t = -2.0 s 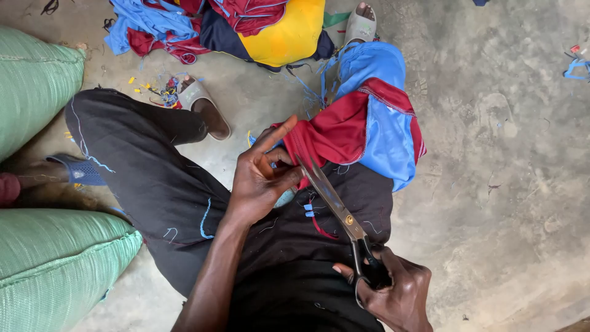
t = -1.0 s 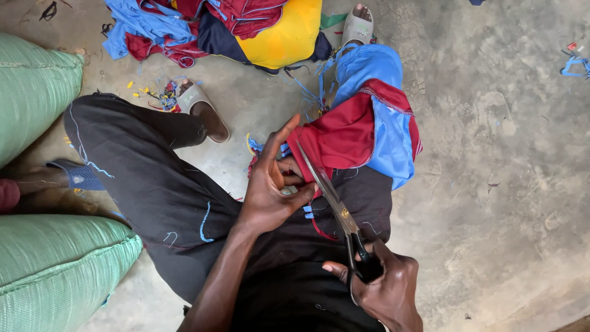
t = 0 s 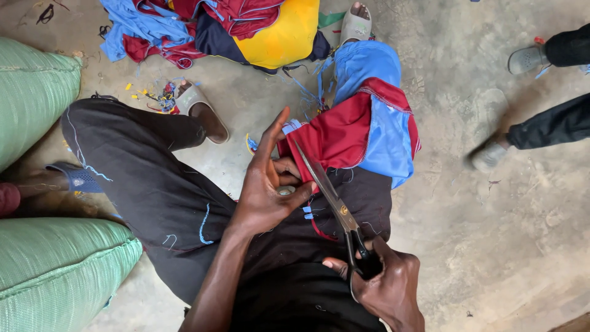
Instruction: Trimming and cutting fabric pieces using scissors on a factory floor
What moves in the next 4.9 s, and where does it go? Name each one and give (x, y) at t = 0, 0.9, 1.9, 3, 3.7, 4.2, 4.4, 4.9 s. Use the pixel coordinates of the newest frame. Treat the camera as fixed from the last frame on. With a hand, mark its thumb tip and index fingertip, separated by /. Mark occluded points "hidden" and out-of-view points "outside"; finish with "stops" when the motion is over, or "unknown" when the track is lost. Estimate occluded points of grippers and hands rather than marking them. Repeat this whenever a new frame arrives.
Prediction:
red and light blue jersey: (362, 120) (366, 123) (365, 125) (376, 118) (378, 121) stops
left hand: (318, 185)/(284, 111) (314, 169)/(301, 125) (304, 167)/(295, 130) (311, 168)/(305, 130) (311, 170)/(299, 125) (311, 175)/(292, 119) (309, 173)/(301, 131) (306, 167)/(299, 135)
right hand: (330, 259)/(369, 263) (336, 256)/(365, 264) (333, 259)/(360, 258) (336, 259)/(368, 232) (336, 259)/(362, 234) (334, 258)/(360, 252) (334, 258)/(359, 241) (333, 261)/(364, 262)

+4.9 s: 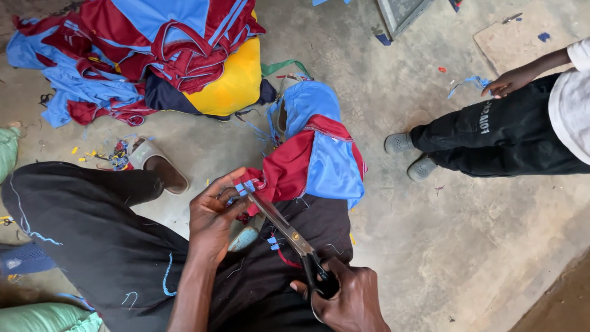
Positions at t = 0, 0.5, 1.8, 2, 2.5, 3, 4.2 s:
large black-handled scissors: (296, 238) (296, 238) (298, 235) (299, 235) (299, 233) (299, 232) (314, 234)
left hand: (257, 198)/(247, 170) (260, 204)/(248, 165) (266, 206)/(233, 155) (266, 203)/(227, 149) (276, 212)/(245, 156) (266, 203)/(242, 158) (249, 192)/(244, 169)
right hand: (297, 283)/(325, 278) (295, 281)/(322, 271) (291, 283)/(321, 275) (297, 279)/(322, 282) (289, 283)/(322, 278) (292, 277)/(322, 273) (317, 275)/(339, 278)

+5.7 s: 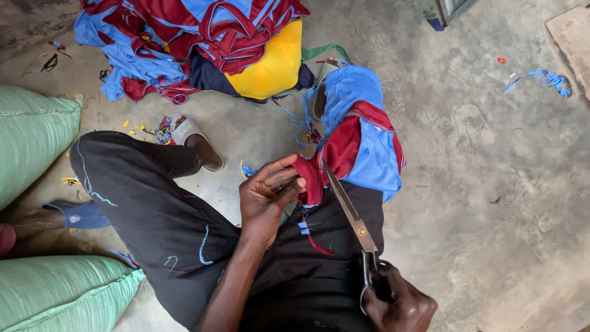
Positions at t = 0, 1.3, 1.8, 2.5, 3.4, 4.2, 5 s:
large black-handled scissors: (361, 231) (356, 230) (357, 225) (360, 230) (359, 229) (425, 227) (444, 248)
red and light blue jersey: (356, 136) (353, 137) (353, 136) (353, 137) (350, 143) (345, 126) (363, 134)
left hand: (304, 182)/(297, 159) (295, 180)/(287, 147) (305, 187)/(295, 155) (299, 186)/(304, 182) (241, 163)/(234, 169) (391, 160)/(408, 149) (317, 111)/(309, 93)
right hand: (377, 286)/(379, 268) (383, 287)/(381, 266) (377, 280)/(378, 264) (387, 284)/(385, 263) (387, 278)/(386, 264) (407, 267)/(416, 270) (419, 273)/(422, 283)

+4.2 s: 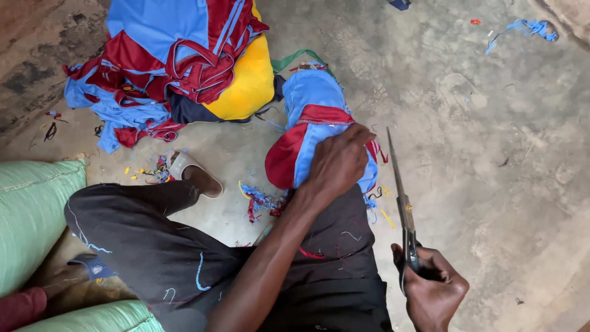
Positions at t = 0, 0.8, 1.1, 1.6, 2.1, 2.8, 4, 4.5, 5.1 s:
large black-handled scissors: (406, 210) (432, 227) (410, 215) (415, 216) (407, 213) (355, 202) (345, 229) (326, 252) (325, 242)
red and light blue jersey: (313, 129) (322, 134) (314, 135) (326, 141) (328, 145) (313, 141) (298, 142) (304, 138) (305, 137)
left hand: (359, 152)/(373, 137) (272, 123)/(261, 109) (328, 167)/(316, 162) (299, 132)/(295, 125) (285, 203)/(284, 200) (264, 177)/(260, 175) (289, 196)/(287, 186) (272, 181)/(266, 183) (285, 193)/(277, 192)
right hand: (396, 254)/(405, 255) (412, 257)/(417, 267) (395, 248)/(400, 258) (398, 254)/(405, 257) (384, 252)/(386, 263) (348, 241)/(369, 252) (341, 275)/(351, 283) (350, 301)/(349, 310) (348, 288)/(349, 298)

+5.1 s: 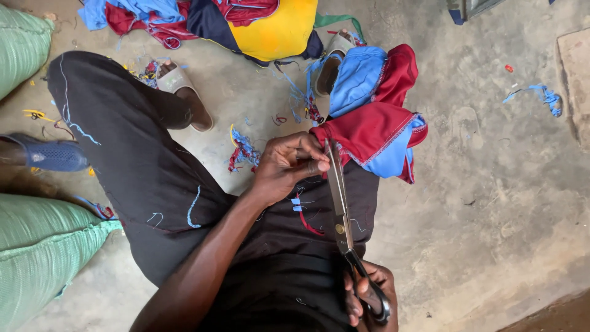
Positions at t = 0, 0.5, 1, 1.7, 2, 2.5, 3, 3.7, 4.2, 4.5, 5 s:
large black-handled scissors: (341, 229) (360, 236) (372, 242) (360, 227) (357, 225) (377, 234) (358, 227) (353, 216) (363, 210) (353, 217) (355, 210)
red and light blue jersey: (373, 115) (378, 114) (377, 115) (384, 117) (386, 117) (388, 117) (390, 121) (391, 120) (398, 118) (403, 120) (390, 118)
left hand: (329, 166)/(320, 162) (324, 151)/(327, 135) (328, 157)/(330, 135) (339, 169)/(335, 116) (341, 170)/(333, 115) (336, 165)/(329, 114) (342, 174)/(340, 120) (340, 175)/(340, 121) (357, 159)/(352, 99) (338, 157)/(332, 100) (341, 160)/(330, 95)
right hand: (357, 282)/(345, 289) (343, 285)/(374, 299) (349, 281)/(379, 293) (335, 268)/(372, 284) (333, 267)/(368, 281) (353, 271)/(383, 295) (339, 265)/(371, 284) (335, 255)/(360, 272) (340, 251)/(370, 265) (332, 255)/(364, 276) (329, 251)/(367, 269)

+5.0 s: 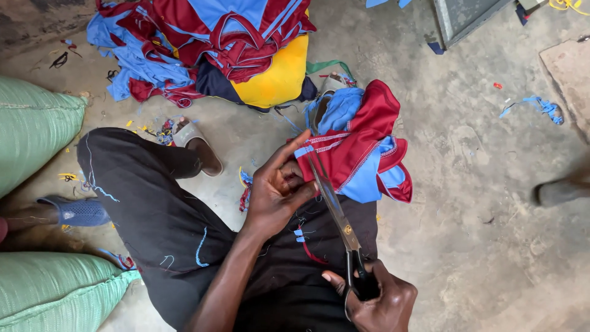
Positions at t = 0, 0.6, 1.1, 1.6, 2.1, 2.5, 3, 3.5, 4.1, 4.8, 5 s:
large black-handled scissors: (348, 231) (338, 226) (337, 229) (337, 230) (336, 220) (338, 232) (342, 228) (346, 225) (354, 228) (356, 244) (354, 240)
left hand: (321, 184)/(306, 132) (318, 195)/(302, 129) (304, 178)/(295, 134) (312, 181)/(295, 131) (318, 184)/(284, 112) (309, 172)/(301, 135) (324, 189)/(302, 134) (328, 201)/(298, 133) (309, 195)/(311, 155) (303, 166)/(304, 164) (309, 174)/(307, 153)
right hand: (328, 273)/(365, 286) (323, 272)/(358, 276) (323, 270)/(362, 278) (327, 273)/(359, 282) (316, 267)/(356, 271) (327, 272)/(356, 285) (333, 269)/(362, 280) (347, 266)/(365, 278) (345, 266)/(366, 279) (347, 279)/(360, 291) (360, 290)/(360, 287)

